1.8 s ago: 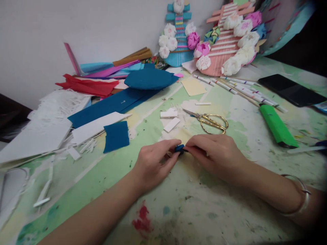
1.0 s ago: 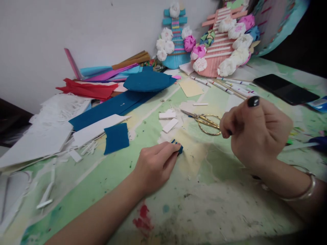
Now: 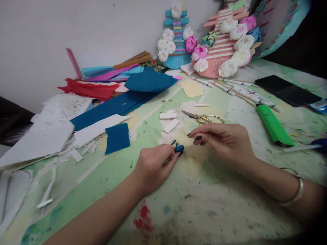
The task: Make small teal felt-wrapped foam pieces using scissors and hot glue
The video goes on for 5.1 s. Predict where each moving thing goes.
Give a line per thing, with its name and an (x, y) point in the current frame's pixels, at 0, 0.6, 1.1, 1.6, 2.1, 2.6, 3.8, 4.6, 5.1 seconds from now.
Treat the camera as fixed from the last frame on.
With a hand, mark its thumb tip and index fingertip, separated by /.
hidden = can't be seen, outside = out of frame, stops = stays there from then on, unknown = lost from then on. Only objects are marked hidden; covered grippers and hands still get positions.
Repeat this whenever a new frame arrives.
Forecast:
left hand: (176, 155)/(170, 161) (177, 157)/(179, 161) (170, 151)/(181, 155) (185, 160)/(171, 147) (178, 150)/(169, 143) (180, 150)/(168, 140) (183, 151)/(169, 138) (186, 158)/(177, 138) (186, 157)/(177, 138)
right hand: (196, 134)/(191, 138) (185, 149)/(178, 153) (186, 145)/(179, 150) (185, 138)/(184, 141) (188, 133)/(192, 139) (183, 137)/(188, 146) (189, 137)/(190, 144) (192, 131)/(195, 141) (184, 145)/(180, 154)

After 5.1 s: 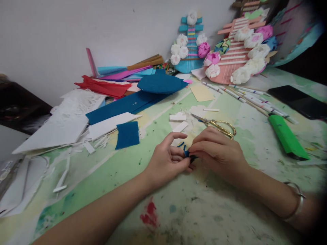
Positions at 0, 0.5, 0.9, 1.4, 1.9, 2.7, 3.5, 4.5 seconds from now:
small teal felt-wrapped foam piece: (190, 154) (193, 156) (191, 154) (190, 156) (191, 150) (155, 122) stops
left hand: (196, 159)/(187, 140) (198, 162)/(190, 140) (196, 159)/(187, 140) (195, 163)/(192, 143) (190, 157)/(190, 144) (143, 118)/(142, 116) (110, 114)/(110, 117) (127, 123)/(137, 117)
right hand: (195, 147)/(191, 155) (199, 150)/(196, 156) (200, 144)/(195, 153) (198, 148)/(193, 155) (211, 138)/(211, 145) (199, 153)/(198, 157) (198, 156)/(205, 170) (196, 157)/(198, 165)

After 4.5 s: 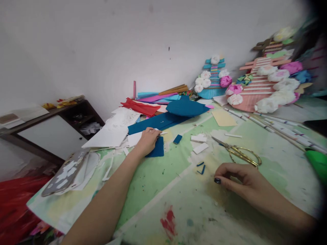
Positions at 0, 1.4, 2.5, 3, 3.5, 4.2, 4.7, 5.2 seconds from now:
teal felt square: (156, 147) (133, 122) (172, 136) (214, 159) (216, 175) (215, 175) (226, 181) (227, 182)
small white foam rectangle: (199, 138) (199, 138) (203, 145) (214, 154) (218, 168) (220, 151) (216, 158) (215, 166)
bunch of thin teal felt scraps: (201, 167) (175, 158) (133, 166) stops
left hand: (156, 138)/(164, 134) (132, 121)/(132, 114) (171, 133)/(168, 124) (214, 182)/(212, 165) (219, 210)/(225, 203) (206, 186)/(204, 175) (221, 218)/(224, 205) outside/(239, 222)
right hand: (215, 177)/(218, 186) (177, 158)/(171, 159) (205, 151)/(200, 145) (218, 161)/(213, 155) (226, 168)/(217, 166) (224, 157)/(220, 153) (224, 162)/(216, 156) (220, 167)/(211, 163)

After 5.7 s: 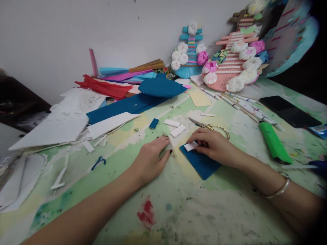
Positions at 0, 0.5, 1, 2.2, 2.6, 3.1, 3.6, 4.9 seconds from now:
left hand: (171, 152)/(175, 142) (179, 152)/(182, 146) (176, 152)/(175, 154) (203, 213)/(191, 210) (210, 218)/(193, 216) (228, 235)/(216, 244) (213, 233)/(209, 239) (179, 159)/(182, 159)

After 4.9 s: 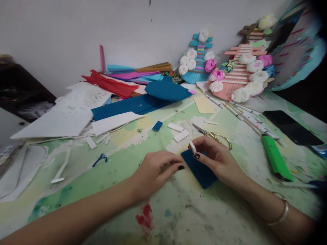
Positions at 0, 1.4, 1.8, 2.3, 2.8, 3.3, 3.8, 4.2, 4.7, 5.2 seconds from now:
small white foam rectangle: (193, 147) (194, 151) (190, 154) (187, 153) stops
left hand: (182, 166)/(185, 166) (175, 159)/(172, 159) (168, 148)/(162, 153) (176, 164)/(178, 156) (191, 201)/(183, 170) (179, 171)/(178, 173) (178, 170)/(177, 174) (178, 170)/(177, 174) (177, 171)/(178, 174) (175, 176)/(181, 178)
right hand: (194, 153)/(192, 149) (197, 153)/(190, 148) (194, 153)/(188, 154) (196, 151)/(188, 153) (197, 150)/(190, 152) stops

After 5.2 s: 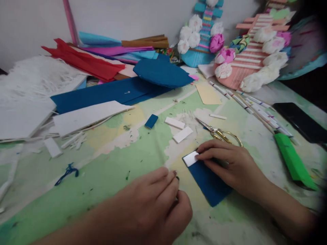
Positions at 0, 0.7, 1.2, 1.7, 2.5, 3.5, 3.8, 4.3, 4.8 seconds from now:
small white foam rectangle: (192, 159) (199, 163) (196, 158) (204, 174) (197, 178) stops
left hand: (179, 205)/(186, 202) (188, 164)/(187, 156) (201, 162)/(190, 162) (213, 172)/(209, 161) (202, 187)/(205, 168) (202, 187)/(204, 170) (201, 185)/(204, 168) stops
right hand: (207, 156)/(197, 160) outside outside unknown

